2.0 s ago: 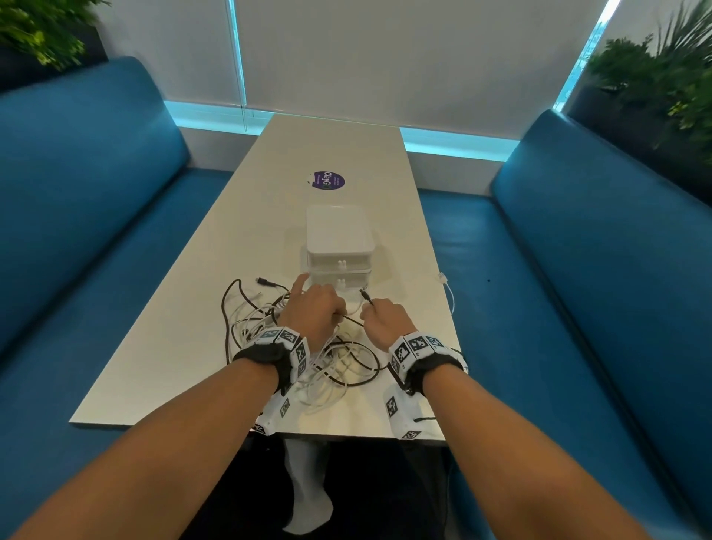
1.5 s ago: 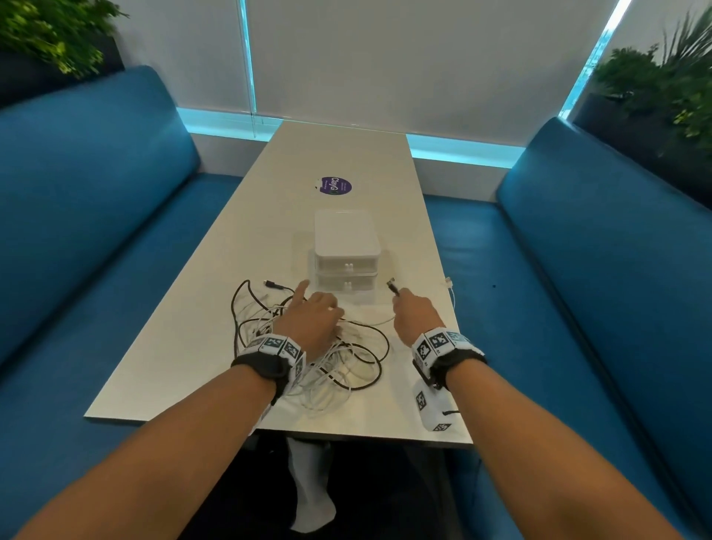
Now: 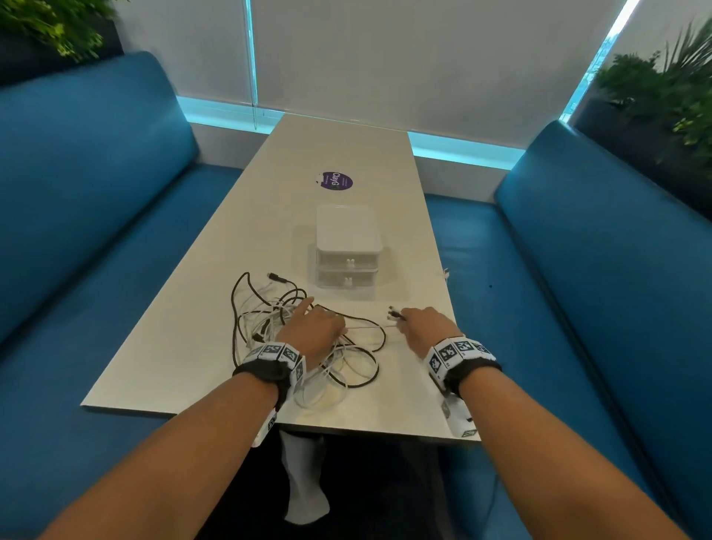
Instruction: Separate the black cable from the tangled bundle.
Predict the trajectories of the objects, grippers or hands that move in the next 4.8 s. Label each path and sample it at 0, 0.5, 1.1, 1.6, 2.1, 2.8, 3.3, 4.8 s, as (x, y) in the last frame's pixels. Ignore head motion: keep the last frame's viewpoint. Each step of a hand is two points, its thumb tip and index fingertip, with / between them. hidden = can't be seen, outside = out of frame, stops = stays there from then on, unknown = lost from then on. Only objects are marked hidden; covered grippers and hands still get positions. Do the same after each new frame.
tangled bundle of cables: (298, 334) (294, 332) (298, 335) (295, 332) (298, 336) (298, 334) (308, 346) (300, 332)
black cable: (298, 318) (294, 318) (298, 319) (297, 319) (300, 323) (298, 321) (308, 330) (303, 327)
bunch of white cables with plugs: (397, 317) (359, 323) (397, 310) (368, 313) (398, 315) (383, 316) (399, 315) (393, 308)
left hand: (336, 326)/(337, 332) (330, 333)/(345, 329) (338, 333)/(339, 334) (337, 336)/(340, 334) (341, 327)/(338, 328) (345, 326)/(341, 328) (335, 326)/(339, 315) (340, 341)/(341, 326)
right hand: (403, 319)/(406, 324) (358, 325)/(361, 335) (398, 315)/(399, 310) (358, 323)/(344, 304) (389, 321)/(395, 324) (360, 326)/(365, 330) (382, 325)/(386, 328) (380, 315)/(385, 317)

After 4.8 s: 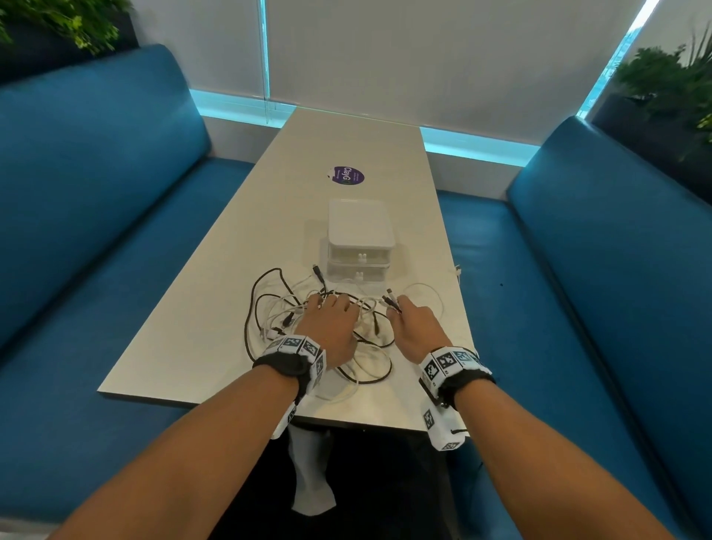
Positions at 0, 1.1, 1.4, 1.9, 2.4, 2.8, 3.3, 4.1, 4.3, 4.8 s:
bunch of white cables with plugs: (405, 303) (408, 303) (417, 307) (432, 311) (440, 316) (442, 315) (422, 305) (421, 311) (438, 310) (409, 319)
left hand: (351, 335)/(352, 320) (363, 319)/(364, 324) (363, 329)/(364, 327) (383, 321)/(374, 320) (380, 340)/(352, 347) (367, 331)/(355, 340) (369, 327)/(363, 335) (354, 328)/(346, 339) (349, 324)/(350, 336) (365, 320)/(359, 327)
right hand: (391, 310)/(396, 313) (395, 313)/(398, 322) (409, 314)/(410, 321) (440, 314)/(438, 322) (451, 326)/(447, 329) (443, 323)/(440, 323) (401, 304)/(405, 308) (408, 318)/(410, 323) (432, 315)/(434, 319) (378, 322)/(382, 332)

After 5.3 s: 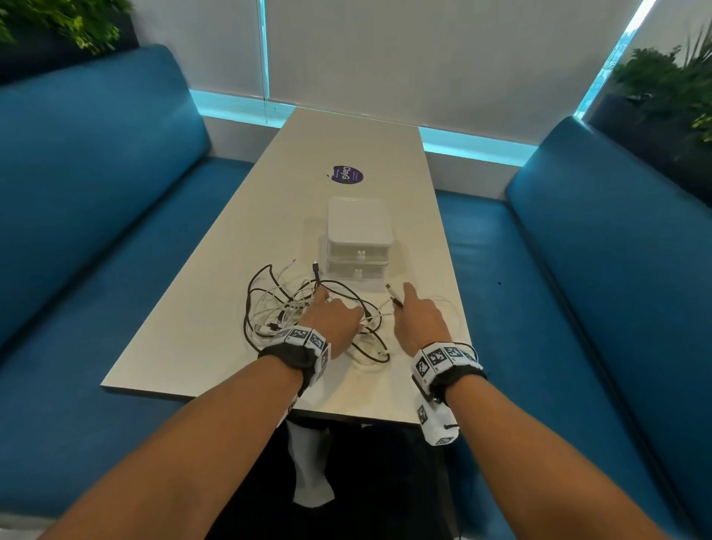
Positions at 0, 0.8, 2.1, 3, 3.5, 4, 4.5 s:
tangled bundle of cables: (298, 312) (292, 312) (282, 318) stops
black cable: (309, 306) (302, 305) (296, 309) stops
bunch of white cables with plugs: (409, 303) (418, 304) (428, 323) (409, 310) (411, 310) (403, 308) (407, 305)
left hand: (352, 321)/(348, 321) (330, 329)/(338, 316) (361, 334)/(378, 338) (371, 314)/(372, 315) (376, 340)/(383, 334) (362, 338)/(371, 329) (360, 326)/(381, 300)
right hand: (397, 305)/(402, 295) (406, 306)/(405, 311) (408, 326)/(411, 335) (386, 308)/(387, 320) (389, 301)/(391, 318) (380, 302)/(382, 319) (385, 301)/(387, 316)

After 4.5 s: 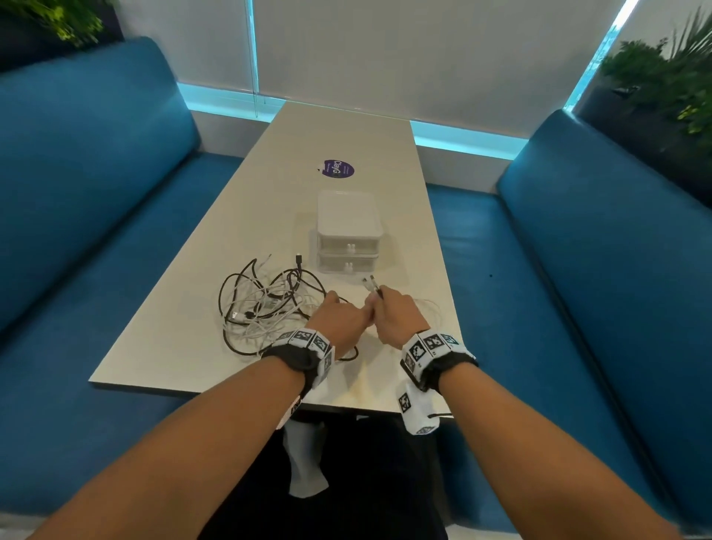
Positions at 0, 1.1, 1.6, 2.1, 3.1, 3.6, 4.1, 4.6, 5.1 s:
bunch of white cables with plugs: (396, 297) (395, 307) (419, 305) (396, 313) (405, 303) (413, 307) (396, 308) (416, 319) (408, 306)
left hand: (350, 318)/(371, 292) (343, 318)/(352, 319) (324, 320)/(334, 324) (335, 318)/(338, 321) (329, 320)/(338, 327) (335, 310)/(335, 318) (341, 310)/(349, 318) (324, 310)/(330, 301) (319, 325)/(314, 329)
right hand: (374, 294)/(377, 309) (366, 311)/(362, 325) (411, 307)/(411, 315) (360, 323)/(368, 337) (373, 302)/(372, 305) (393, 314)/(389, 325) (364, 308)/(364, 313) (451, 333)/(448, 338) (386, 306)/(382, 313)

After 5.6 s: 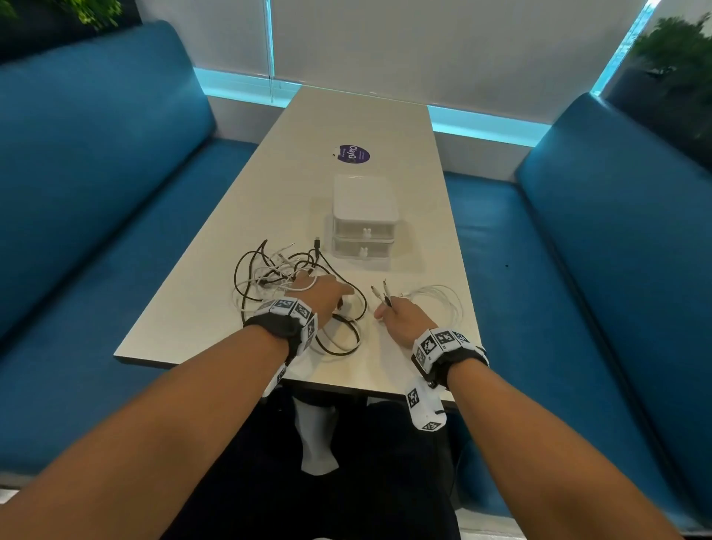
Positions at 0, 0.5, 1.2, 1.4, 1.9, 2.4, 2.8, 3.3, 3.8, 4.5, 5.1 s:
black cable: (298, 289) (299, 289) (303, 289) (304, 288) (304, 290) (325, 301) (319, 294) (334, 301) (332, 295) (345, 299) (348, 295)
bunch of white cables with plugs: (417, 301) (413, 298) (415, 285) (414, 289) (409, 293) (427, 293) (399, 285) (428, 290) (408, 298) (430, 296) (415, 294)
left hand: (318, 297)/(349, 290) (351, 281)/(356, 278) (346, 292)/(355, 295) (348, 293)/(357, 295) (367, 296)/(371, 304) (343, 304)/(348, 315) (373, 317)/(365, 324) (352, 314)/(344, 318) (340, 305)/(354, 312) (324, 304)/(332, 304) (350, 313)/(357, 319)
right hand: (386, 308)/(378, 317) (378, 297)/(377, 306) (385, 277)/(381, 292) (376, 281)/(385, 299) (374, 284)/(373, 299) (412, 295)/(410, 303) (367, 283)/(367, 300) (423, 295)/(426, 299) (373, 305)/(372, 317) (421, 301)/(427, 310) (389, 294)/(385, 302)

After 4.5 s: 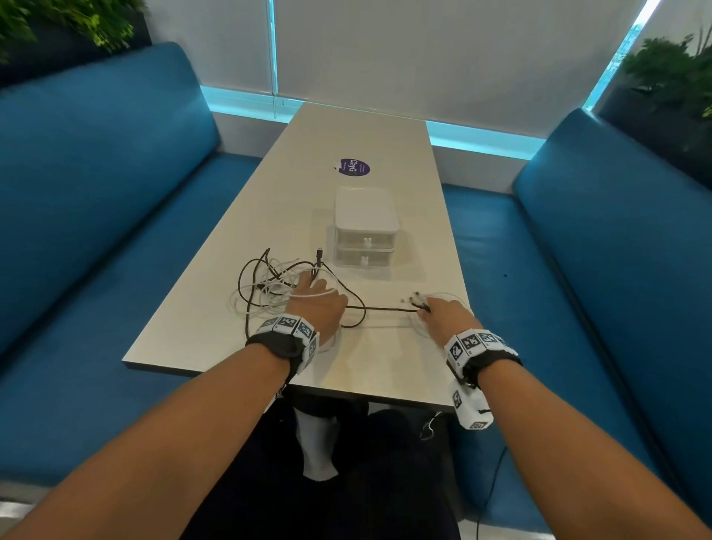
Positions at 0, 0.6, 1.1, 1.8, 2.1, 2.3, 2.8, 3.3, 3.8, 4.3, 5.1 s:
tangled bundle of cables: (287, 289) (290, 290) (281, 286) (291, 290) (297, 295) (298, 295) (299, 296) (307, 296) (311, 295) (307, 297) (319, 304)
black cable: (347, 306) (350, 302) (351, 310) (354, 307) (357, 303) (358, 301) (362, 302) (380, 303) (389, 299) (383, 301) (394, 295)
bunch of white cables with plugs: (429, 303) (415, 300) (433, 303) (403, 306) (419, 293) (398, 301) (400, 312) (437, 302) (385, 315) (417, 305) (383, 310)
left hand: (326, 311)/(334, 311) (352, 319)/(358, 325) (327, 309)/(330, 315) (337, 312)/(341, 315) (339, 318)/(347, 320) (341, 318)/(351, 324) (349, 316)/(347, 322) (334, 315)/(338, 312) (339, 321)/(350, 319) (335, 316)/(338, 317) (349, 319)/(352, 311)
right hand: (421, 308)/(426, 317) (389, 300)/(385, 309) (426, 314)/(422, 319) (389, 310)/(392, 318) (414, 297)/(420, 298) (381, 305)/(382, 302) (376, 321)/(379, 326) (436, 308)/(433, 309) (370, 319)/(379, 327) (407, 309)/(416, 309) (375, 314)/(369, 305)

